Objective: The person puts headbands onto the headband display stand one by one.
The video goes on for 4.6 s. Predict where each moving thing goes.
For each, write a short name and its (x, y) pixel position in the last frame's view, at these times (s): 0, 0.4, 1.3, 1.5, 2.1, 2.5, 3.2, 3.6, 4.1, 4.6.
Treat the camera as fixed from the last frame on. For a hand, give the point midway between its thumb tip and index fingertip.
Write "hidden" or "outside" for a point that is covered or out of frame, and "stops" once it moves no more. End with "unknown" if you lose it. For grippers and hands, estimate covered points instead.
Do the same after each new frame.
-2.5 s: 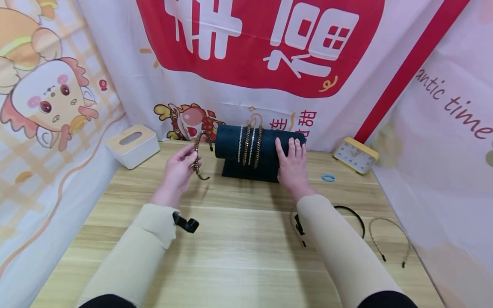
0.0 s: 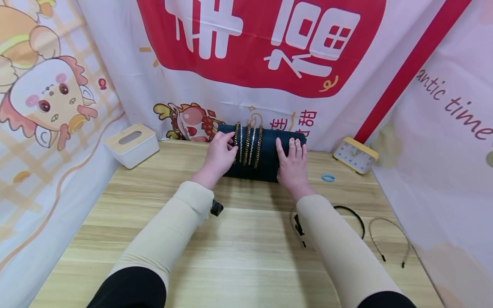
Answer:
thin braided beige headband: (293, 223) (293, 223) (293, 223) (293, 223) (293, 223) (305, 221) (306, 202) (321, 185) (318, 169) (312, 152)
right hand: (274, 153) (275, 153) (275, 153) (274, 153) (298, 189) (305, 204) (315, 188) (318, 172) (315, 155) (312, 136)

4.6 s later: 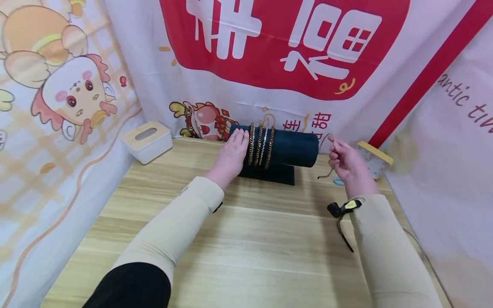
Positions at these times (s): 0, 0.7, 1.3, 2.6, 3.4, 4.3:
thin braided beige headband: (329, 155) (308, 151) (306, 153) (279, 149) stops
black rhinestone headband: (342, 231) (342, 231) (342, 231) (342, 231) (342, 231) (343, 197)
right hand: (326, 138) (304, 132) (302, 151) (274, 151) (345, 178) (341, 188)

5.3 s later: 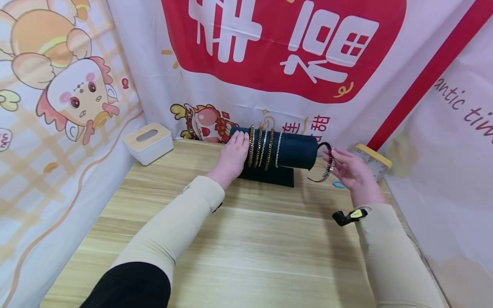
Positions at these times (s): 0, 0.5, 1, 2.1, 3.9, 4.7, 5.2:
black rhinestone headband: (328, 163) (319, 154) (311, 149) (306, 147) (289, 150) stops
thin pale gold headband: (417, 247) (417, 247) (417, 247) (417, 247) (386, 233) (363, 221) (341, 190)
right hand: (326, 149) (319, 142) (310, 136) (299, 156) (381, 223) (364, 208) (342, 177)

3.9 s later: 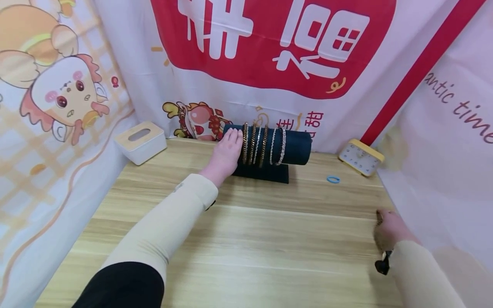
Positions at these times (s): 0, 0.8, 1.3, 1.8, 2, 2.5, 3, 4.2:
thin pale gold headband: (379, 227) (356, 216) (334, 185) (331, 162) (326, 158) (312, 152) (304, 149) hidden
right hand: (374, 217) (357, 203) (336, 173) (327, 151) (323, 147) (312, 140) (302, 137) unknown

